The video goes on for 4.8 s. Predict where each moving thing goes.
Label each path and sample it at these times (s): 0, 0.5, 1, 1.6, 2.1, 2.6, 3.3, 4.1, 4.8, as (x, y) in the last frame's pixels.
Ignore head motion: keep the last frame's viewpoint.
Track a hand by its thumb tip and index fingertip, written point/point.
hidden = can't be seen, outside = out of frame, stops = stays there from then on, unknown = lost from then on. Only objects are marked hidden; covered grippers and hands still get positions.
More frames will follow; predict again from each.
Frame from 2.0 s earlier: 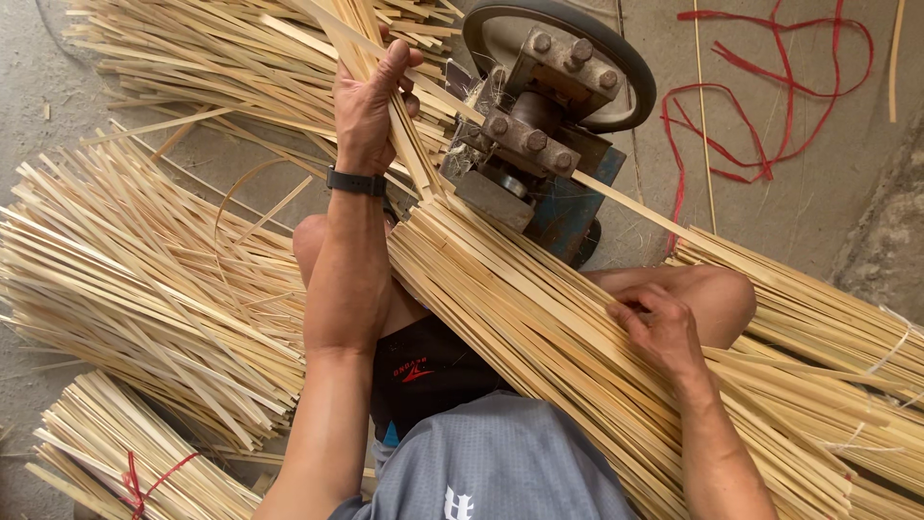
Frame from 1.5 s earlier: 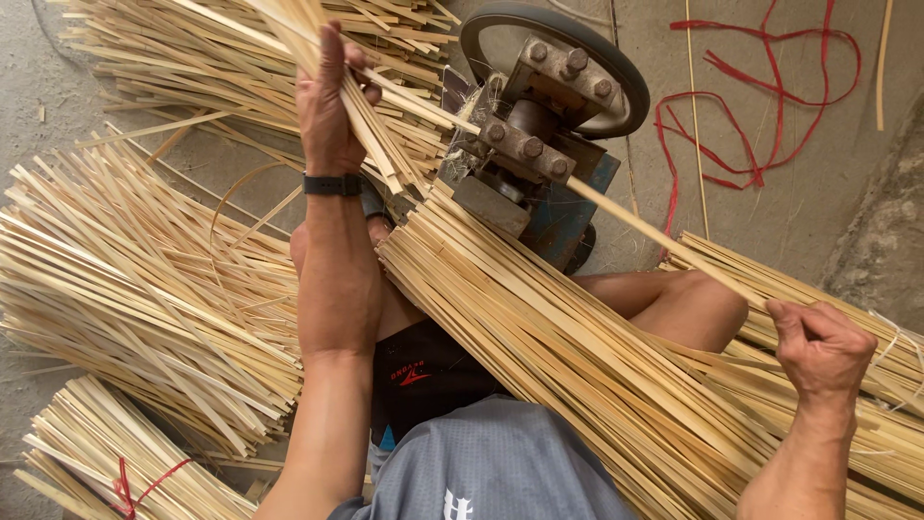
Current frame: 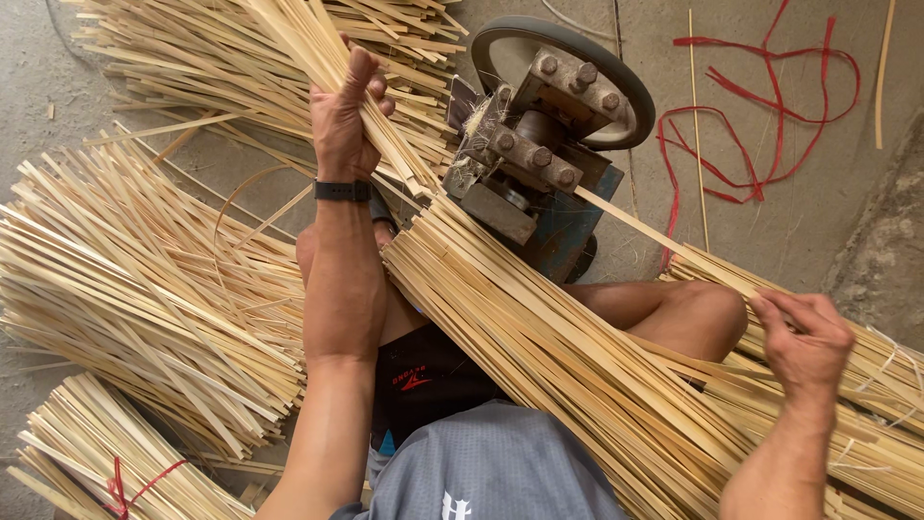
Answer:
bunch of pale shaved bamboo strips: (344, 79) (388, 71) (376, 75) (369, 79) (373, 85) (390, 82) (352, 78) (366, 76) (385, 86)
single bamboo strip: (693, 257) (479, 128) (377, 63) hidden hidden hidden hidden hidden hidden
single bamboo strip: hidden hidden hidden (663, 323) (695, 272) (477, 131) hidden hidden hidden
single bamboo strip: hidden hidden hidden hidden hidden (668, 317) (696, 270) (361, 56) hidden
single bamboo strip: hidden hidden hidden hidden hidden hidden hidden (711, 285) (479, 132)
left hand: (353, 62)/(349, 37) (417, 66)/(401, 52) (386, 57)/(385, 53) (365, 51)/(378, 58) (404, 81)/(391, 70) (421, 78)/(403, 57) (356, 54)/(359, 55) (366, 51)/(373, 49) (409, 68)/(389, 46)
right hand: (757, 301)/(763, 296) (612, 339)/(613, 327) (642, 331)/(640, 329) (675, 332)/(680, 325) (739, 293)/(737, 294) (669, 325)/(672, 317) (706, 297)/(725, 288) (765, 323)/(775, 321) (609, 330)/(613, 325)

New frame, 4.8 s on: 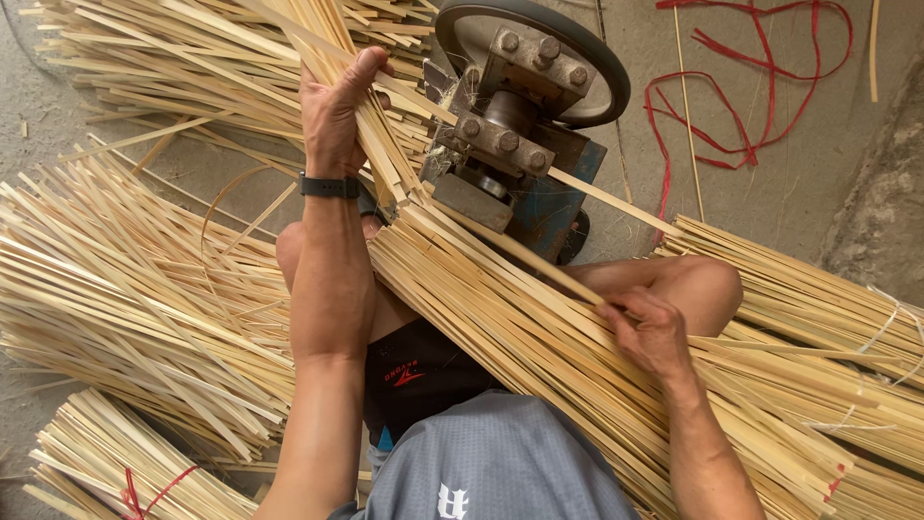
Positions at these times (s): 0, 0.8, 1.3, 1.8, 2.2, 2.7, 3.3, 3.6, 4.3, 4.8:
bunch of pale shaved bamboo strips: (344, 75) (298, 69) (347, 67) (340, 70) (305, 63) (349, 73) (297, 72) (347, 75) (333, 72) (333, 75)
single bamboo strip: (606, 303) (730, 262) (559, 172) hidden hidden hidden hidden hidden hidden hidden
single bamboo strip: hidden hidden hidden (719, 261) (617, 198) (359, 54) hidden hidden hidden hidden
single bamboo strip: hidden hidden hidden hidden hidden (692, 296) (627, 204) hidden hidden hidden
single bamboo strip: hidden hidden hidden hidden hidden hidden hidden hidden (672, 293) (716, 258)
left hand: (365, 55)/(344, 32) (295, 43)/(291, 35) (378, 62)/(350, 31) (354, 49)/(343, 35) (311, 48)/(296, 32) (361, 51)/(342, 28) (315, 55)/(295, 26) (365, 57)/(345, 30) (341, 40)/(341, 32) (362, 67)/(331, 34)
right hand: (600, 308)/(603, 302) (777, 286)/(773, 287) (639, 283)/(646, 274) (753, 276)/(757, 280) (659, 262)/(676, 250) (703, 305)/(701, 292) (682, 270)/(696, 258) (598, 322)/(600, 305) (644, 309)/(651, 290) (742, 282)/(764, 275)

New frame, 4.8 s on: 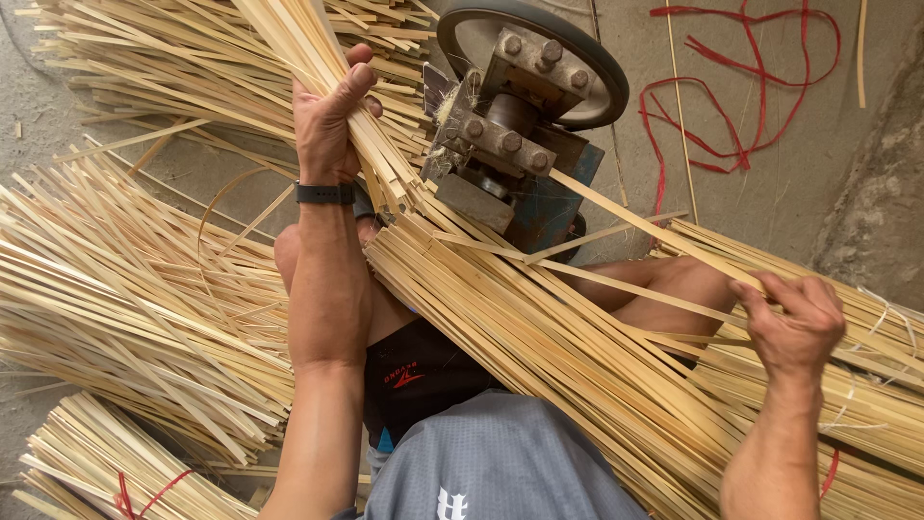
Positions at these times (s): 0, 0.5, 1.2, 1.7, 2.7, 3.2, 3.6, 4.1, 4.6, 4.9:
bunch of pale shaved bamboo strips: (329, 79) (324, 75) (282, 61) (318, 66) (285, 72) (328, 75) (314, 81) (118, 210) (116, 342) (76, 370)
large loose bundle of yellow bamboo strips: (570, 364) (570, 364) (570, 364) (570, 364) (570, 364) (570, 364) (559, 353) (541, 352) (537, 341) (532, 331)
single bamboo strip: (606, 233) (602, 233) (688, 206) hidden hidden hidden hidden hidden hidden hidden
single bamboo strip: hidden hidden hidden hidden (651, 224) (438, 120) hidden hidden hidden hidden
left hand: (358, 72)/(327, 39) (341, 57)/(329, 37) (299, 33)/(285, 21) (359, 61)/(327, 27) (305, 52)/(274, 32) (361, 64)/(328, 37) (344, 60)/(323, 38) (136, 174)/(122, 185) (181, 329)/(88, 355) (353, 348)/(318, 316)
right hand: (733, 283)/(754, 276) (613, 253)/(622, 218) (704, 225)/(702, 213) (592, 234)/(595, 212) (672, 228)/(675, 228) (570, 294)/(572, 273) (552, 299)/(559, 277) (551, 296)/(559, 274) (547, 305)/(561, 265) (528, 344)/(559, 253)

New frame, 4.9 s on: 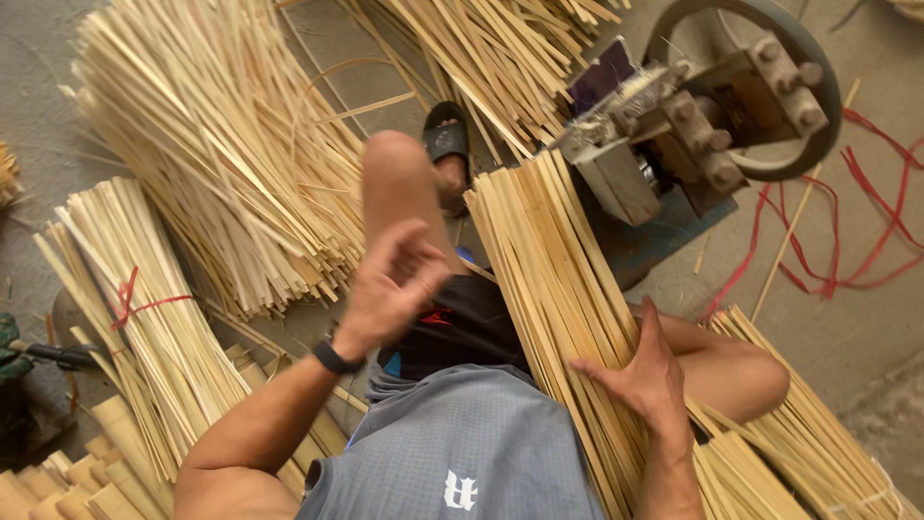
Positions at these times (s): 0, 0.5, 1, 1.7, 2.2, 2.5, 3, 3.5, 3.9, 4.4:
large loose bundle of yellow bamboo strips: (585, 354) (602, 389) (599, 385) (603, 396) stops
small bunch of pale bamboo strips: hidden hidden hidden hidden hidden hidden hidden (594, 32) (601, 47) (572, 20)
single bamboo strip: hidden hidden hidden (713, 376) (767, 302) (717, 204) (580, 4) hidden hidden hidden
single bamboo strip: hidden hidden hidden hidden hidden hidden (784, 396) (772, 261) (647, 63) hidden
left hand: (436, 275)/(421, 229) (546, 317)/(545, 317) (560, 312)/(560, 314) (576, 123)/(581, 105) (639, 26)/(629, 15) (627, 14)/(641, 14) outside (646, 10)/(643, 15) outside/(652, 15) outside
right hand: (578, 363)/(652, 300) (588, 382)/(591, 349) (609, 365)/(642, 342) (721, 387)/(727, 384) (775, 327)/(791, 317) (673, 354)/(684, 346) (794, 415)/(807, 408) (705, 344)/(735, 334) (686, 365)/(690, 365) (721, 388)/(725, 386)

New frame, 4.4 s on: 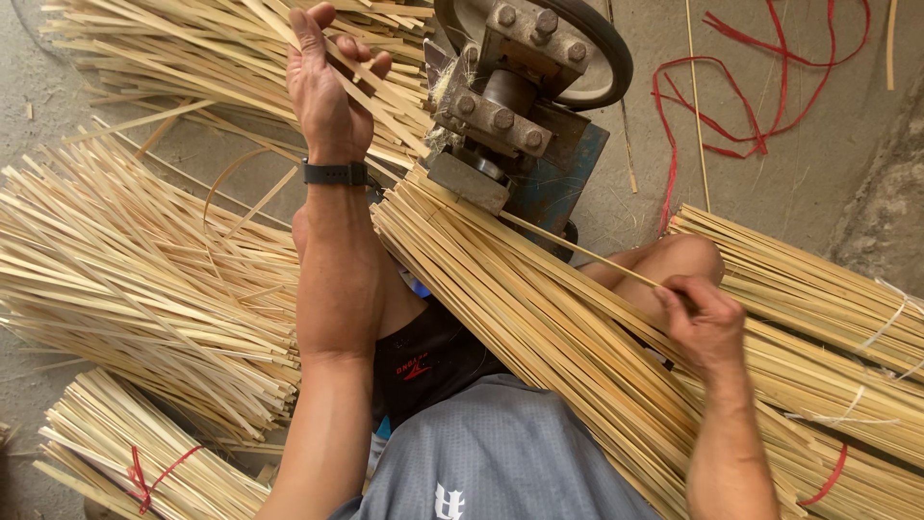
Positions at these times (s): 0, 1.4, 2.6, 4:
left hand: (295, 22)/(331, 13) (307, 22)/(343, 30) (308, 21)/(342, 21) (312, 24)/(338, 32)
right hand: (658, 290)/(662, 286) (731, 260)/(737, 254) (632, 289)/(635, 286) (751, 277)/(759, 272)

